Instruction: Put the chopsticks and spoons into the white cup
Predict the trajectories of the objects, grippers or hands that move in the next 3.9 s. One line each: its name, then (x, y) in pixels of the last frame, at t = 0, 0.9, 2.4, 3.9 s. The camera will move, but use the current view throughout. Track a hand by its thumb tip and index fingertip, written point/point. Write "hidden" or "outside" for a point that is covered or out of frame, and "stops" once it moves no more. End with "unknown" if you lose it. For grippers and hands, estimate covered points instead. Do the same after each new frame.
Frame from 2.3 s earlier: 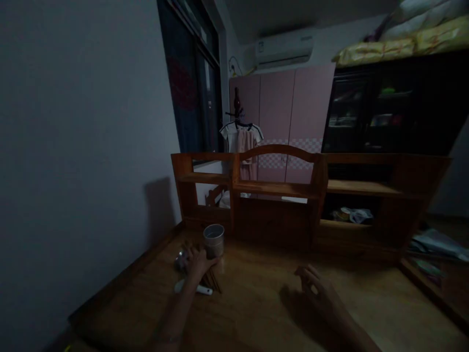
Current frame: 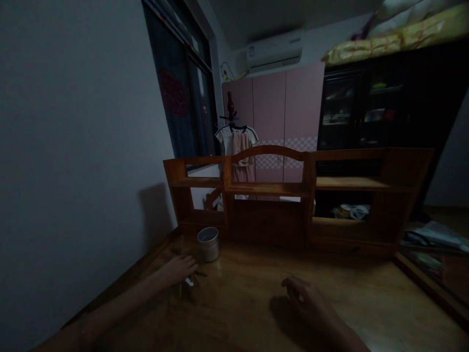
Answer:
white cup: (209, 244) (209, 244) (209, 244) (241, 240)
white ceramic spoon: hidden (278, 327) (237, 317) (242, 303)
metal spoon: hidden (274, 269) (251, 271) (234, 296)
bunch of wooden chopsticks: hidden (282, 294) (257, 291) (253, 297)
right hand: (293, 291)/(283, 288) (300, 274)/(290, 271) (292, 279)/(286, 280) (288, 286)/(283, 266)

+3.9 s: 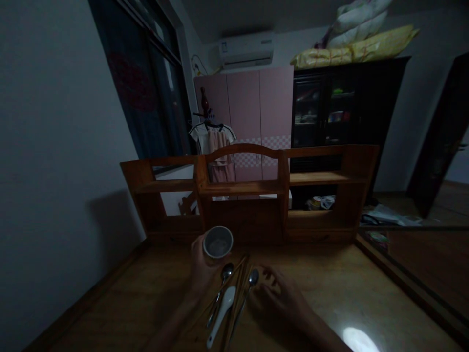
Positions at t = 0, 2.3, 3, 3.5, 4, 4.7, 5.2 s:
white cup: (218, 245) (281, 259) stops
bunch of wooden chopsticks: (235, 298) (235, 298) (235, 298) (235, 298) (235, 298) (235, 298) (228, 317)
left hand: (226, 253)/(208, 233) (229, 261)/(231, 267) (238, 269)/(234, 274) (243, 276)/(237, 277) (240, 273)/(237, 276) (238, 265)/(239, 274) (246, 276)/(250, 285)
right hand: (266, 287)/(261, 266) (276, 266)/(302, 243) (262, 296)/(253, 282) (265, 290)/(266, 295) (265, 291)/(267, 298) (266, 295)/(267, 301) (263, 297)/(262, 300)

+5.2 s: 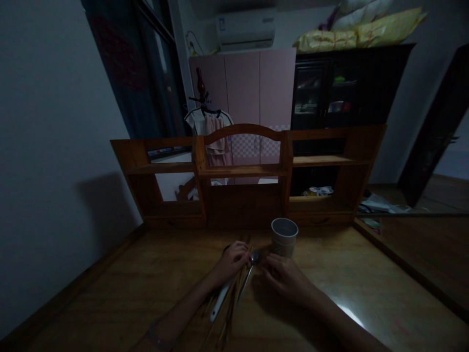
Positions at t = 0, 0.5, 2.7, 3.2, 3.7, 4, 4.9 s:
bunch of wooden chopsticks: (232, 290) (233, 289) (228, 284) (228, 278) (241, 270) (256, 250) (264, 255)
left hand: (250, 253)/(253, 263) (248, 250)/(247, 266) (234, 239)/(235, 251) (228, 235)/(232, 248) unknown
right hand: (267, 272)/(266, 275) (270, 273)/(267, 276) (239, 253)/(245, 249) (240, 242)/(245, 251) (246, 218)/(248, 220) (257, 203)/(261, 204) (267, 245)/(256, 237)

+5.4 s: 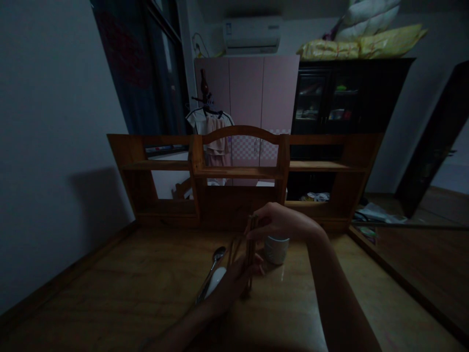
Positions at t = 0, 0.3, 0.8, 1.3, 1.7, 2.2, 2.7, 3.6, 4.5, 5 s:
bunch of wooden chopsticks: (250, 255) (250, 252) (249, 252) (249, 253) (249, 252) (249, 251) (251, 249) (315, 193) (259, 245) (259, 251)
right hand: (251, 238)/(250, 237) (251, 237)/(254, 236) (249, 234)/(250, 232) (248, 230)/(248, 230) (248, 230)/(248, 230) (248, 225)/(249, 227) (249, 227)/(248, 226) (324, 181)/(318, 181) (258, 223)/(257, 219) (260, 233)/(259, 232)

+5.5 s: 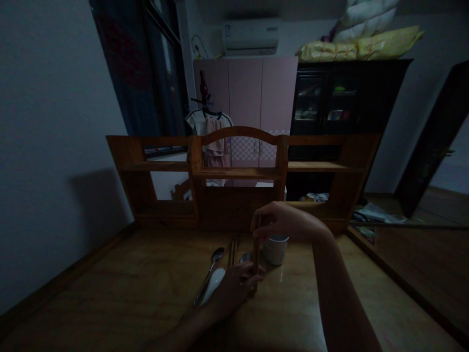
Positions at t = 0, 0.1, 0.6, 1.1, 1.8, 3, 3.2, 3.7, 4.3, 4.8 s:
bunch of wooden chopsticks: (256, 254) (256, 255) (256, 255) (256, 255) (257, 255) (249, 248) (250, 245) (293, 193) (275, 216) (274, 217)
left hand: (260, 276)/(264, 273) (261, 275)/(264, 273) (262, 277)/(265, 274) (260, 274)/(266, 270) (261, 275)/(266, 273) (261, 274)/(266, 271) (262, 272)/(267, 268) (248, 257)/(254, 262) stops
right hand: (256, 237)/(254, 234) (256, 237)/(254, 234) (254, 238)/(261, 238) (253, 239)/(251, 233) (256, 235)/(255, 235) (246, 240)/(248, 240) (246, 233)/(249, 234) (295, 190)/(295, 192) (274, 213)/(276, 216) (272, 213)/(275, 216)

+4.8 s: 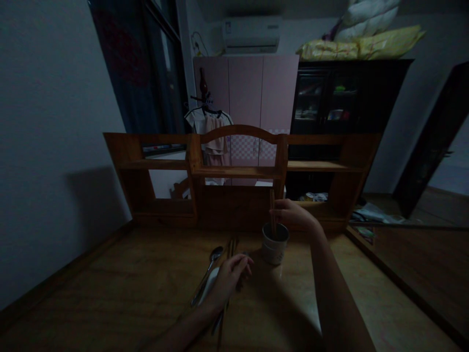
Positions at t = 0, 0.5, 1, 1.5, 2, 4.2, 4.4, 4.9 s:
wooden chopstick: (229, 252) (229, 252) (229, 252) (229, 252) (214, 301) (217, 248) (225, 242) (229, 244)
left hand: (247, 257)/(252, 264) (249, 258)/(253, 264) (248, 257)/(253, 264) (229, 246)/(228, 250) (230, 255)/(228, 257) (222, 242)/(225, 245) (228, 242)/(229, 244) (232, 250)/(234, 255)
right hand: (271, 212)/(274, 215) (271, 214)/(276, 218) (271, 213)/(279, 219) (275, 201)/(285, 214) (287, 180)/(290, 196) (237, 229)/(240, 233) (238, 230)/(240, 235) (240, 236)/(234, 230)

